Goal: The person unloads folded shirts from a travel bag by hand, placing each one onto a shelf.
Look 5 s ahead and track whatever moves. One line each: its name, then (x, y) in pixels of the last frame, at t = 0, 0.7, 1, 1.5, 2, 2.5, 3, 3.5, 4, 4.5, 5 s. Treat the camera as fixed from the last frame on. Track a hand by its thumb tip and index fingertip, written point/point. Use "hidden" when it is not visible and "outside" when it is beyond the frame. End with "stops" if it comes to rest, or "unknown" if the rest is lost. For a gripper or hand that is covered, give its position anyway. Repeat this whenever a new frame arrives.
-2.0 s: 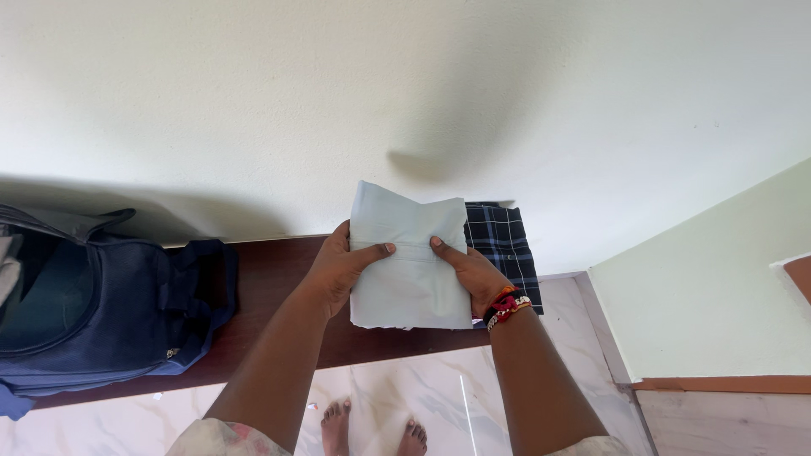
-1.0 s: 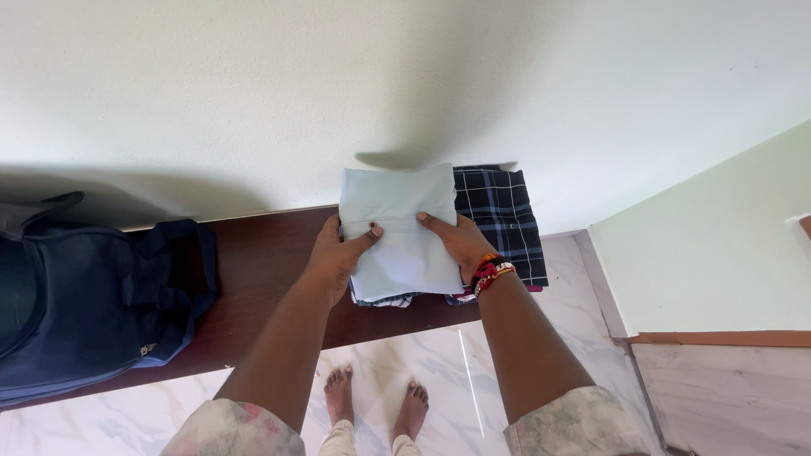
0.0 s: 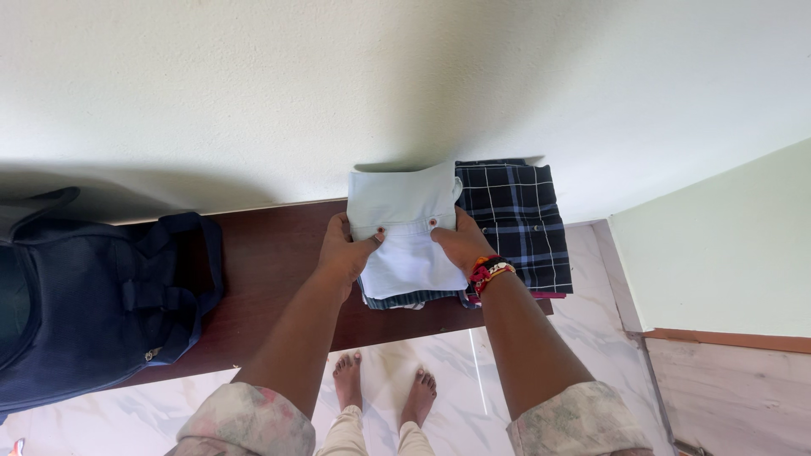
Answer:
left hand: (384, 233)/(358, 217) (377, 242)/(345, 211) (382, 249)/(382, 215) (382, 269)/(393, 212) (377, 261)/(388, 205) (380, 259)/(387, 205) (381, 257)/(386, 202) (383, 262)/(383, 207) (397, 251)/(382, 203) (433, 221)/(423, 184) (475, 205)/(454, 179)
right hand: (433, 234)/(437, 212) (427, 240)/(443, 190) (426, 260)/(417, 218) (417, 268)/(405, 212) (419, 262)/(401, 209) (416, 256)/(398, 212) (416, 260)/(399, 209) (419, 263)/(398, 212) (420, 262)/(417, 220) (455, 227)/(453, 213) (507, 231)/(503, 220)

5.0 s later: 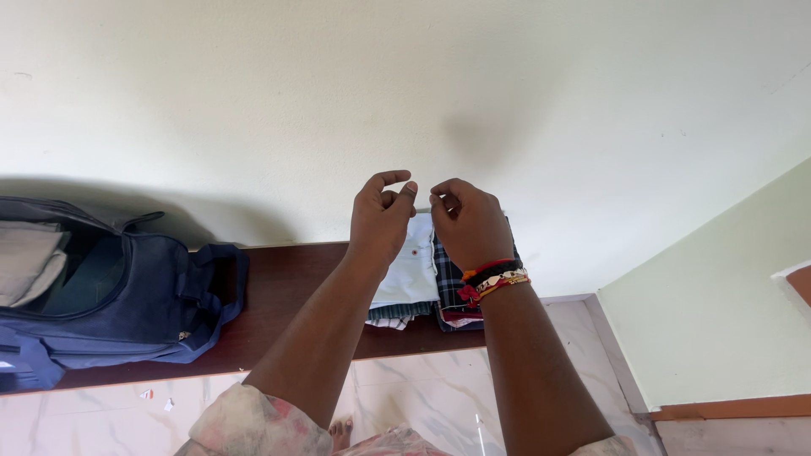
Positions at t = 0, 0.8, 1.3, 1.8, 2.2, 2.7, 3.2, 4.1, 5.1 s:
left hand: (415, 184)/(408, 179) (417, 182)/(417, 185) (363, 174)/(362, 158) (304, 179)/(310, 168) (281, 194)/(294, 185) (273, 249)/(294, 242) (236, 288)/(264, 287) (25, 291)/(78, 281) outside
right hand: (433, 199)/(434, 198) (424, 204)/(422, 200) (376, 192)/(378, 188) (308, 200)/(316, 195) (281, 216)/(293, 209) (276, 269)/(288, 259) (241, 309)/(251, 297) (52, 320)/(90, 300) outside/(10, 328)

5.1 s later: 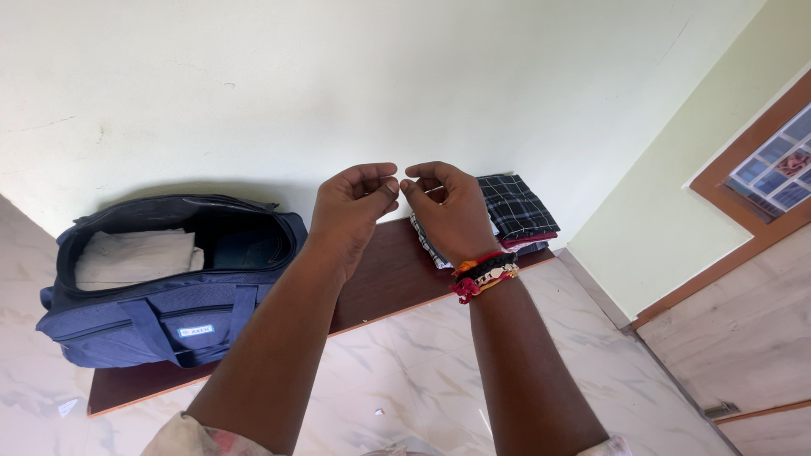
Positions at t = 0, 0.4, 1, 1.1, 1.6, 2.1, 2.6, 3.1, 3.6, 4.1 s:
left hand: (396, 186)/(397, 172) (417, 173)/(414, 187) (357, 178)/(373, 198) (346, 177)/(358, 204) (291, 172)/(310, 196) (221, 155)/(246, 195) (177, 161)/(198, 183) (196, 141)/(222, 178) (190, 153)/(213, 181) (147, 149)/(165, 183)
right hand: (404, 186)/(407, 177) (431, 188)/(428, 190) (434, 168)/(430, 201) (417, 173)/(417, 210) (329, 179)/(335, 204) (258, 186)/(271, 196) (211, 187)/(225, 191) (231, 177)/(241, 163) (220, 172)/(232, 158) (173, 170)/(181, 152)

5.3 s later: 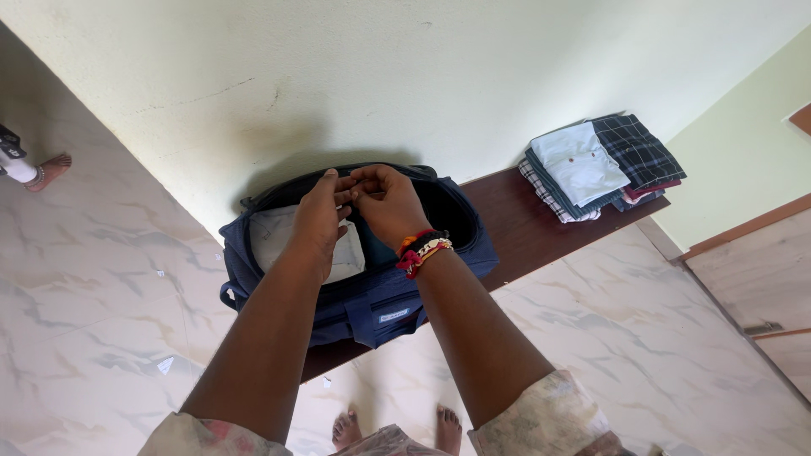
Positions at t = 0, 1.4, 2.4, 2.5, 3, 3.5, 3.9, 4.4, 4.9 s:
folded off-white shirt: (289, 241) (289, 241) (318, 251) (321, 251) (324, 246) (331, 241) (348, 220) (374, 190) (388, 188)
left hand: (332, 173)/(358, 185) (320, 227)/(311, 227) (320, 234)/(254, 231) (316, 240)/(256, 227) (315, 240)/(273, 223) (339, 235)/(306, 212) (356, 222)/(303, 185) (362, 167)/(346, 148) (365, 161)/(375, 156)
right hand: (353, 193)/(351, 178) (319, 284)/(328, 244) (328, 285)/(336, 248) (328, 285)/(341, 249) (326, 276)/(349, 247) (332, 263)/(353, 246) (370, 239)/(375, 222) (411, 171)/(399, 196) (414, 166)/(405, 190)

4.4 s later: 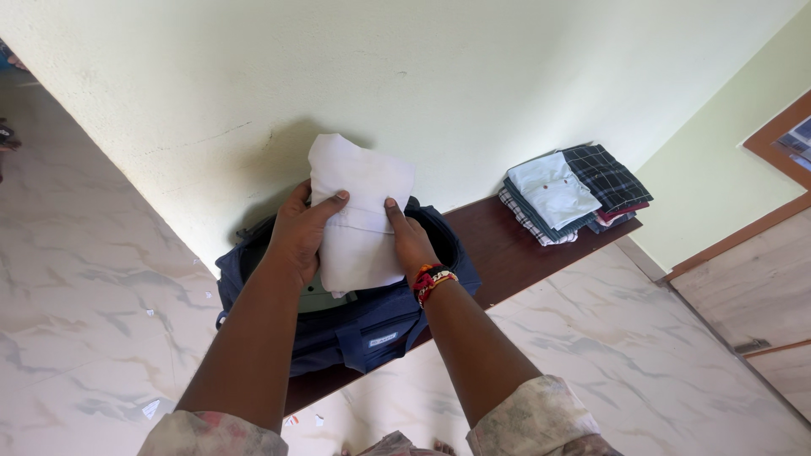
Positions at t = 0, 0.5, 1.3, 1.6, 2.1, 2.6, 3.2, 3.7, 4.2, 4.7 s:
folded off-white shirt: (359, 217) (370, 213) (416, 216) (427, 213) (445, 210) (474, 211) (501, 213) (533, 219) (532, 209) (527, 206)
left hand: (346, 195)/(332, 180) (348, 189)/(358, 186) (393, 184)/(410, 187) (406, 185)/(415, 189) (420, 176)/(423, 190) (471, 200)/(445, 190) (488, 203)/(474, 194) (526, 213)/(509, 201) (528, 193)/(510, 189) (515, 191)/(502, 182)
right hand: (392, 199)/(383, 222) (392, 193)/(388, 216) (440, 191)/(419, 199) (452, 195)/(446, 199) (475, 198)/(468, 187) (505, 197)/(493, 190) (534, 196)/(511, 197) (566, 204)/(546, 198) (569, 193)/(546, 198) (565, 192)/(544, 195)

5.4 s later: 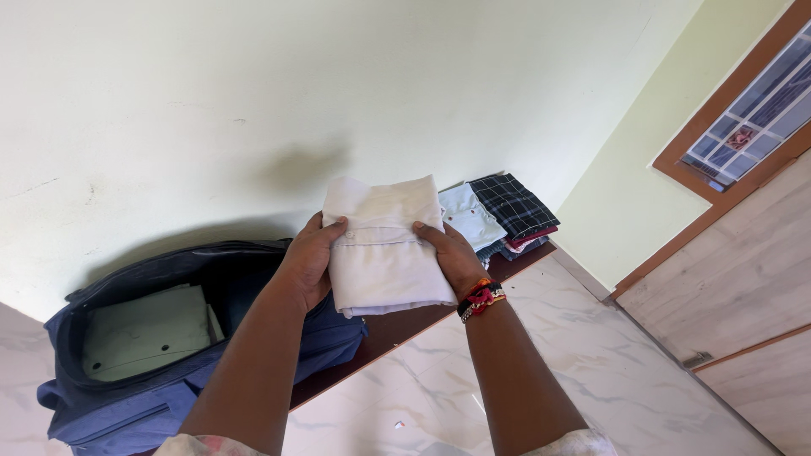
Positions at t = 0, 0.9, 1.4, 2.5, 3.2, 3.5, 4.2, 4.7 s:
folded off-white shirt: (385, 244) (461, 225) (485, 229) (486, 213) (459, 204) (466, 201) (503, 194) (521, 186)
left hand: (344, 219)/(344, 213) (432, 199)/(417, 196) (473, 219)/(447, 205) (468, 198)/(454, 194) (442, 194)/(428, 189) (451, 190)/(429, 188) (487, 184)/(469, 185) (510, 179)/(485, 181)
right hand: (417, 223)/(414, 227) (491, 210)/(482, 207) (516, 211)/(499, 211) (512, 193)/(502, 197) (482, 187)/(478, 186) (488, 184)/(484, 183) (523, 177)/(513, 177) (539, 170)/(528, 170)

